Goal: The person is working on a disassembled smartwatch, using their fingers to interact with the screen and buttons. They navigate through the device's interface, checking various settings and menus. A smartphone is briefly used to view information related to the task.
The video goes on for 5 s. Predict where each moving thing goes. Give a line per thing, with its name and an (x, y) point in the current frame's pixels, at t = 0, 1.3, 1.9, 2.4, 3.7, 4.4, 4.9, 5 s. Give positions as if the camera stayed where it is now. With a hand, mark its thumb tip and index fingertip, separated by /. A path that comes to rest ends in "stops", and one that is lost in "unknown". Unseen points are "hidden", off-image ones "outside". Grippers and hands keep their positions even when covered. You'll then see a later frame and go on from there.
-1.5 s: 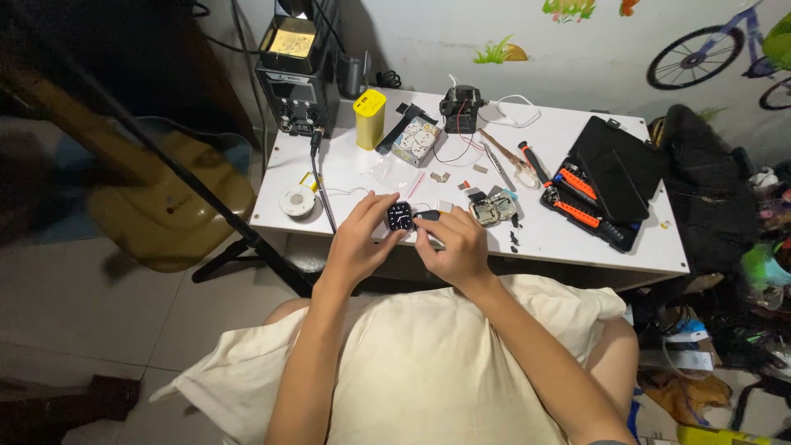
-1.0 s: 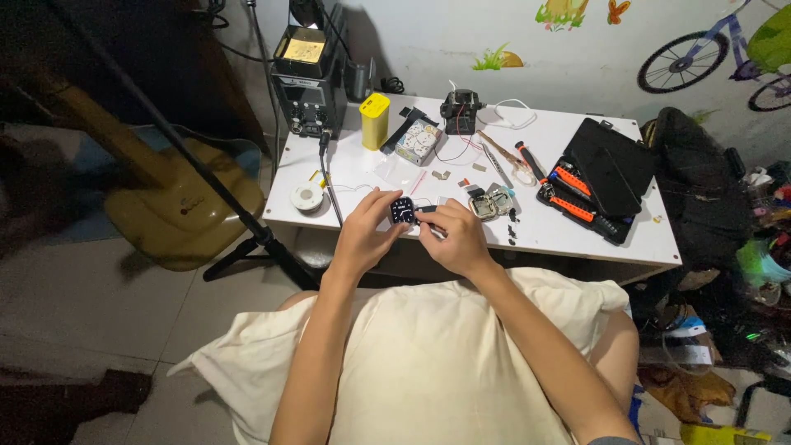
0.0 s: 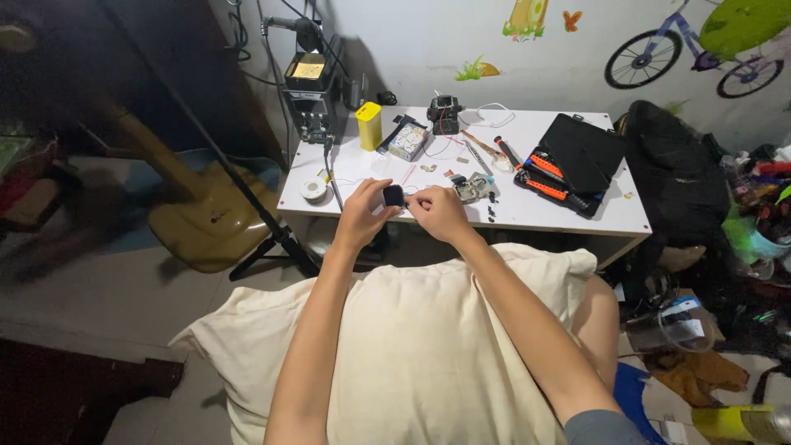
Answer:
right hand: (414, 200)/(409, 203) (422, 211)/(404, 200) (418, 206)/(403, 193) (427, 212)/(412, 207) (417, 223)/(399, 210) (420, 216)/(404, 205) (417, 211)/(402, 198) (416, 210)/(403, 197)

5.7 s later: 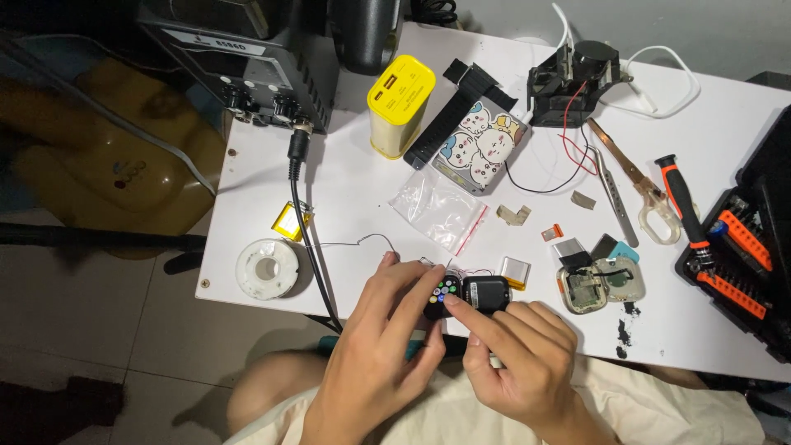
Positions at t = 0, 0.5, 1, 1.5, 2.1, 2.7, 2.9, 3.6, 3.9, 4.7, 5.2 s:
right hand: (480, 326)/(452, 298) (484, 329)/(458, 311) (481, 329)/(449, 303) (487, 327)/(461, 305) (482, 323)/(462, 300) (482, 322)/(472, 291) (481, 323)/(465, 299) (481, 330)/(456, 311) (485, 326)/(465, 307) (476, 328)/(451, 305) (480, 329)/(453, 301)

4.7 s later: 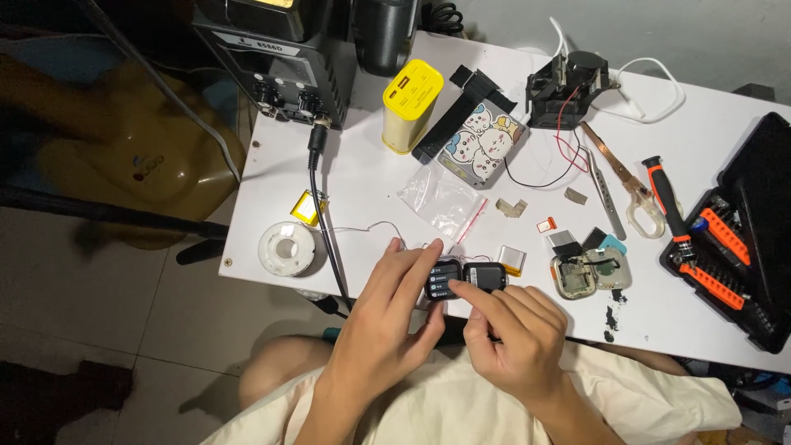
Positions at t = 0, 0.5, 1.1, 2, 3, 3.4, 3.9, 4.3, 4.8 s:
left hand: (439, 312)/(439, 243) (440, 310)/(441, 249) (440, 310)/(441, 251) (438, 312)/(444, 257) stops
right hand: (479, 307)/(456, 285) (482, 308)/(458, 281) (485, 309)/(459, 285) (481, 308)/(453, 280) (484, 310)/(461, 285) (494, 303)/(474, 284) (493, 302)/(470, 286) (493, 301)/(471, 270) (490, 301)/(470, 271)

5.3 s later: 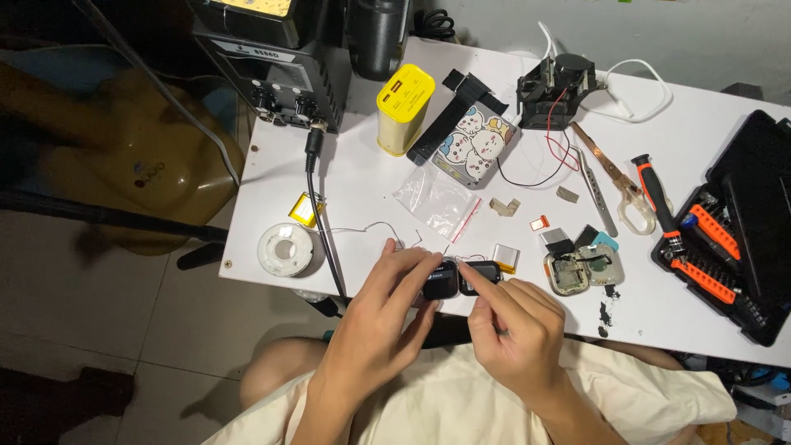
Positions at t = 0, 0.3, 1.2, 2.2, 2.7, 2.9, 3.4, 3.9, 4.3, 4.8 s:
right hand: (484, 298)/(463, 270) (485, 304)/(463, 269) (474, 308)/(448, 289) (480, 310)/(454, 290) (480, 308)/(453, 285) (475, 310)/(445, 291) (478, 306)/(450, 282) (477, 307)/(448, 282) (476, 305)/(449, 279) (475, 303)/(449, 273)

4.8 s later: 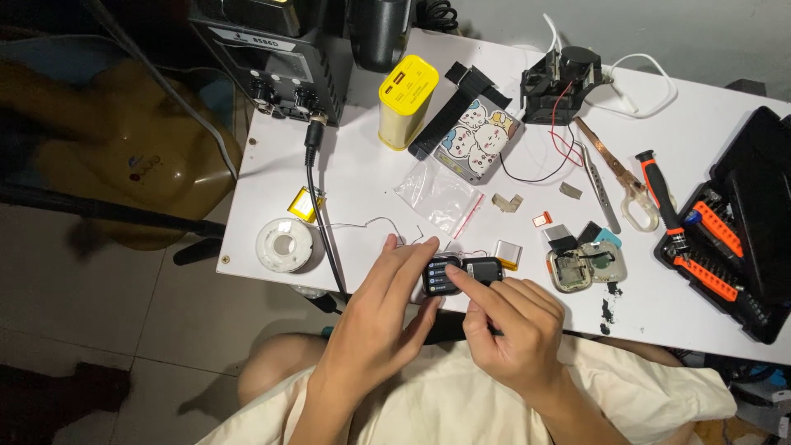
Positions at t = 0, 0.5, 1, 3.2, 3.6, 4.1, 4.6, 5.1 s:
right hand: (477, 300)/(452, 270) (483, 297)/(463, 263) (480, 297)/(459, 272) (476, 304)/(449, 284) (474, 305)/(450, 287) (471, 308)/(450, 290) (483, 303)/(462, 281) (480, 306)/(455, 284)

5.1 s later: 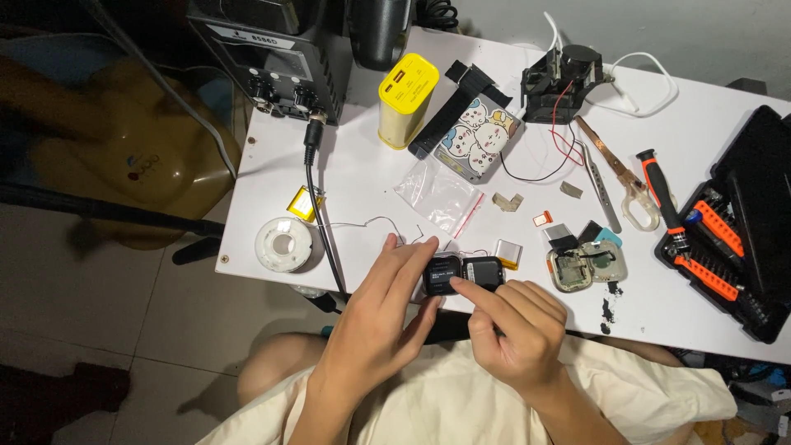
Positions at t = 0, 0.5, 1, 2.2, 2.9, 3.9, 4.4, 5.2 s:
right hand: (481, 306)/(456, 284) (480, 304)/(454, 282) (486, 299)/(465, 277) (483, 295)/(457, 266) (485, 292)/(454, 270) stops

